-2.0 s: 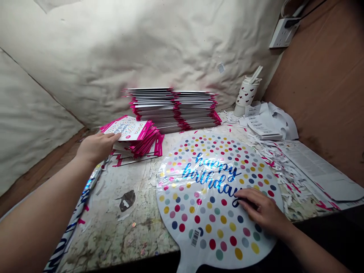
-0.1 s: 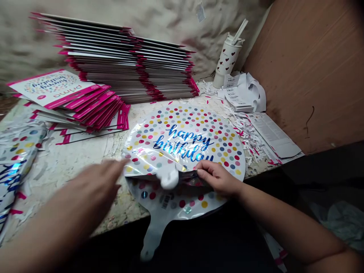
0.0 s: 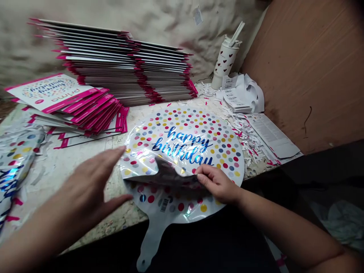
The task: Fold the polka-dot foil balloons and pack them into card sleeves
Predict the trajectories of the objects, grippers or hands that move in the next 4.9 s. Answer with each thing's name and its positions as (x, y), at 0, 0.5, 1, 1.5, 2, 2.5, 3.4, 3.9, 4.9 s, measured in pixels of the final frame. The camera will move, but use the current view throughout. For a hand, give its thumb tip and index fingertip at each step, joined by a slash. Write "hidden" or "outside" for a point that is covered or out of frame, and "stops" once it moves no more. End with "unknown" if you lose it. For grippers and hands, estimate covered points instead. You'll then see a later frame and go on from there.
polka-dot foil balloon: (185, 148) (177, 155) (178, 133) (177, 135) (173, 134) (155, 130) (229, 86) (170, 156) (174, 141)
left hand: (128, 192)/(130, 158) (136, 197)/(154, 181) (140, 141)/(135, 136) (157, 168)/(158, 152) (199, 162)/(187, 144) (178, 171)/(175, 171) (150, 178)/(145, 158) (162, 186)/(166, 189) (136, 156)/(126, 166)
right hand: (197, 182)/(195, 185) (238, 166)/(225, 157) (211, 119)/(216, 120) (174, 166)/(174, 145) (216, 135)/(226, 123) (145, 168)/(122, 157) (241, 92)/(237, 92) (177, 190)/(171, 180) (221, 120)/(225, 122)

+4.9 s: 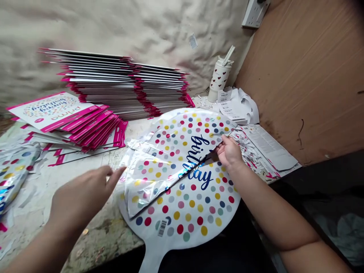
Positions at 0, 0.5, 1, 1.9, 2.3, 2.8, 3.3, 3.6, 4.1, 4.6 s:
polka-dot foil balloon: (173, 155) (169, 158) (162, 157) (157, 166) (163, 192) (163, 193) (151, 187) (148, 187) (150, 186) (158, 185)
left hand: (135, 173)/(124, 184) (195, 175)/(197, 160) unknown
right hand: (220, 134)/(223, 136) (223, 135)/(224, 132) (155, 190)/(142, 178) (171, 195)/(163, 185) (192, 179)/(184, 178) (199, 197)/(190, 198) (185, 167)/(190, 171) (181, 170)/(187, 172) (171, 191)/(171, 163) (196, 198)/(187, 188)

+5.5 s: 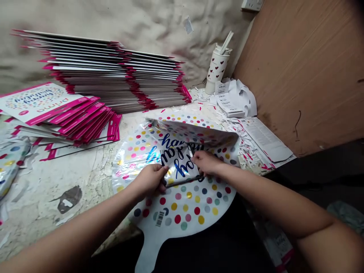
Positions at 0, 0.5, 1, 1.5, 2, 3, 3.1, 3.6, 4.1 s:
polka-dot foil balloon: (179, 165) (178, 165) (183, 159) (188, 156) (183, 162) (173, 178) (173, 178) (176, 170) (217, 151)
pink and white card sleeve: (267, 140) (267, 140) (267, 140) (280, 120) (172, 162) (154, 178) (154, 178) (154, 178) (182, 183)
left hand: (171, 167)/(167, 177) (167, 176)/(165, 178) (181, 169)/(176, 159) (186, 165)/(183, 159) unknown
right hand: (191, 158)/(192, 162) (181, 169)/(178, 153) (235, 128)/(242, 118) (289, 135)/(285, 128) (195, 182)/(183, 172) (187, 161)/(191, 165) (190, 164)/(192, 166) (185, 165)/(181, 159) (220, 156)/(219, 150)

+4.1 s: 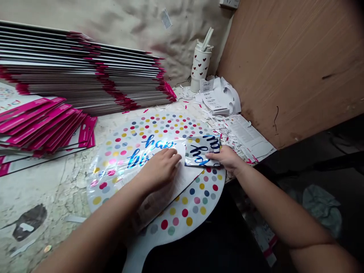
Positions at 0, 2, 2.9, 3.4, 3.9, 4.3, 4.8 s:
pink and white card sleeve: (168, 188) (147, 152) (158, 188) (160, 186) (157, 169) (154, 176) (159, 163)
left hand: (173, 168)/(175, 168) (147, 176)/(148, 160) (152, 189)/(150, 214) (154, 189)/(155, 209) (128, 194)/(84, 173) (152, 221)/(157, 217) (162, 199)/(165, 196)
right hand: (206, 156)/(205, 150) (165, 173)/(161, 156) (151, 177)/(152, 180) (167, 172)/(162, 174) (161, 190)/(144, 185) (173, 210)/(164, 206) (176, 188)/(177, 191)

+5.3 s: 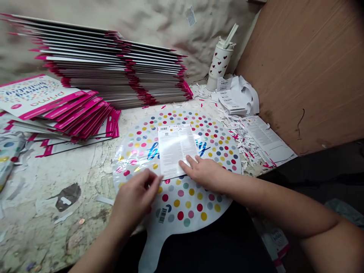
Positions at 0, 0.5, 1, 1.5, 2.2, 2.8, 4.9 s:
pink and white card sleeve: (177, 151) (169, 158) (167, 162) (164, 163) outside (46, 104) (46, 104)
left hand: (165, 179)/(160, 184) (161, 176)/(161, 176) (150, 175)/(160, 171) (160, 180)/(156, 177) outside (189, 234)/(192, 214) (184, 223)/(192, 215)
right hand: (196, 173)/(181, 162) (177, 195)/(171, 184) (180, 198)/(173, 196) (210, 206)/(215, 210) (178, 151)/(174, 138) (191, 156)/(188, 153) (168, 156)/(155, 144)

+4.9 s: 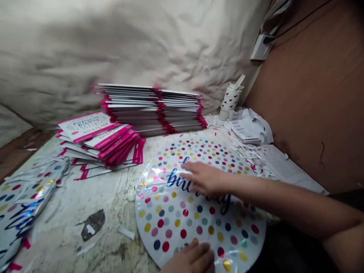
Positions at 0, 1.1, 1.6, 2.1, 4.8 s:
polka-dot foil balloon: (199, 196) (205, 195) (210, 197) (208, 194) (177, 165)
left hand: (208, 272)/(216, 262) outside (212, 243)/(216, 241) unknown
right hand: (190, 186)/(179, 173) (233, 211)/(222, 199) (230, 249)/(225, 239) (243, 239)/(224, 234) (165, 204)/(144, 187)

